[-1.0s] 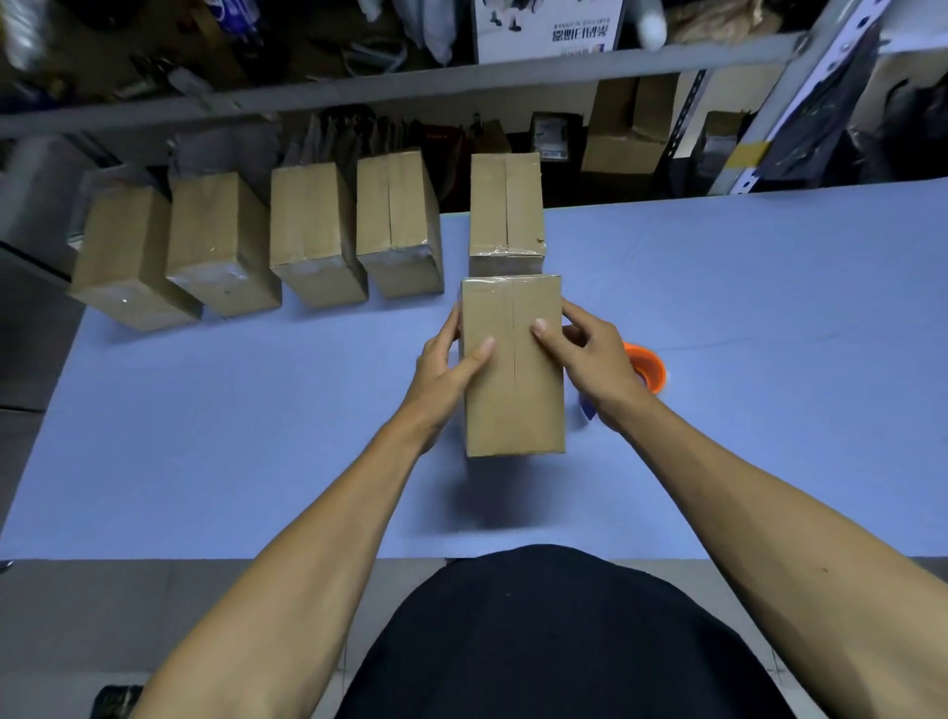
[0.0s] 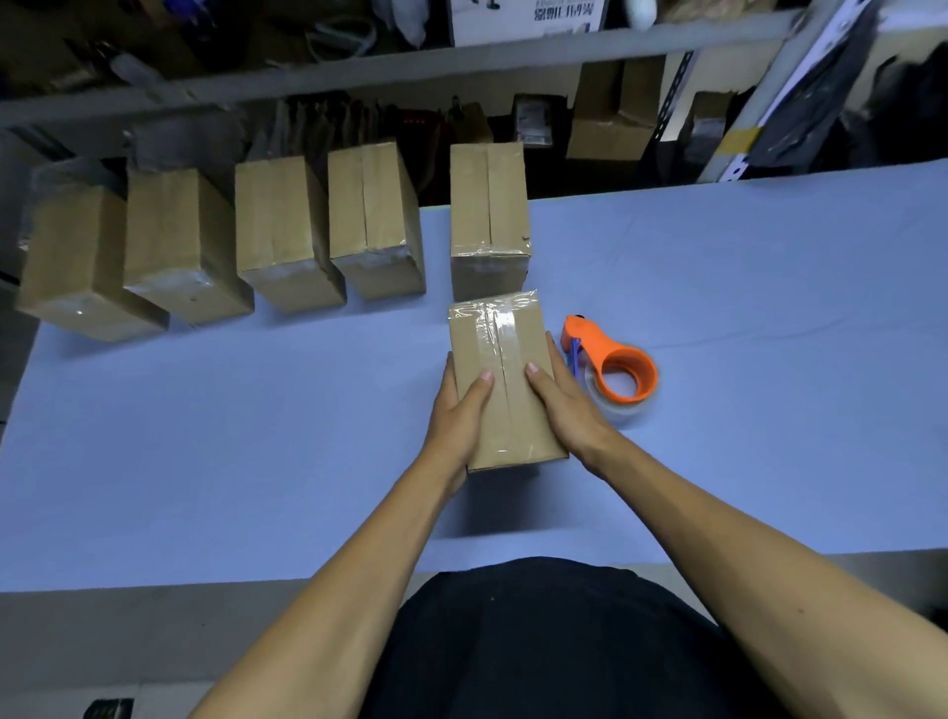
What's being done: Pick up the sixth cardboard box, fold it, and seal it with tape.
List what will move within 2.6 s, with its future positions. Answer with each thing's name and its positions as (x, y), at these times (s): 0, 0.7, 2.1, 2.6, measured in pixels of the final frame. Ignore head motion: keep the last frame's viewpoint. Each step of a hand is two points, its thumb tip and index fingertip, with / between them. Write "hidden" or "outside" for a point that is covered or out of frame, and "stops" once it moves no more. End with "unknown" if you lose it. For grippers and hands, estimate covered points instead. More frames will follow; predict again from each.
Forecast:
taped brown cardboard box: (507, 381) (637, 216) (598, 191) (577, 201)
taped brown cardboard box: (489, 212) (517, 173) (491, 174) (481, 180)
left hand: (491, 373)/(484, 348) (619, 197)/(614, 185) (588, 181)/(580, 175) (564, 195)/(559, 183)
right hand: (525, 362)/(539, 332) (666, 188)/(649, 174) (611, 178)/(607, 163) (592, 185)/(597, 178)

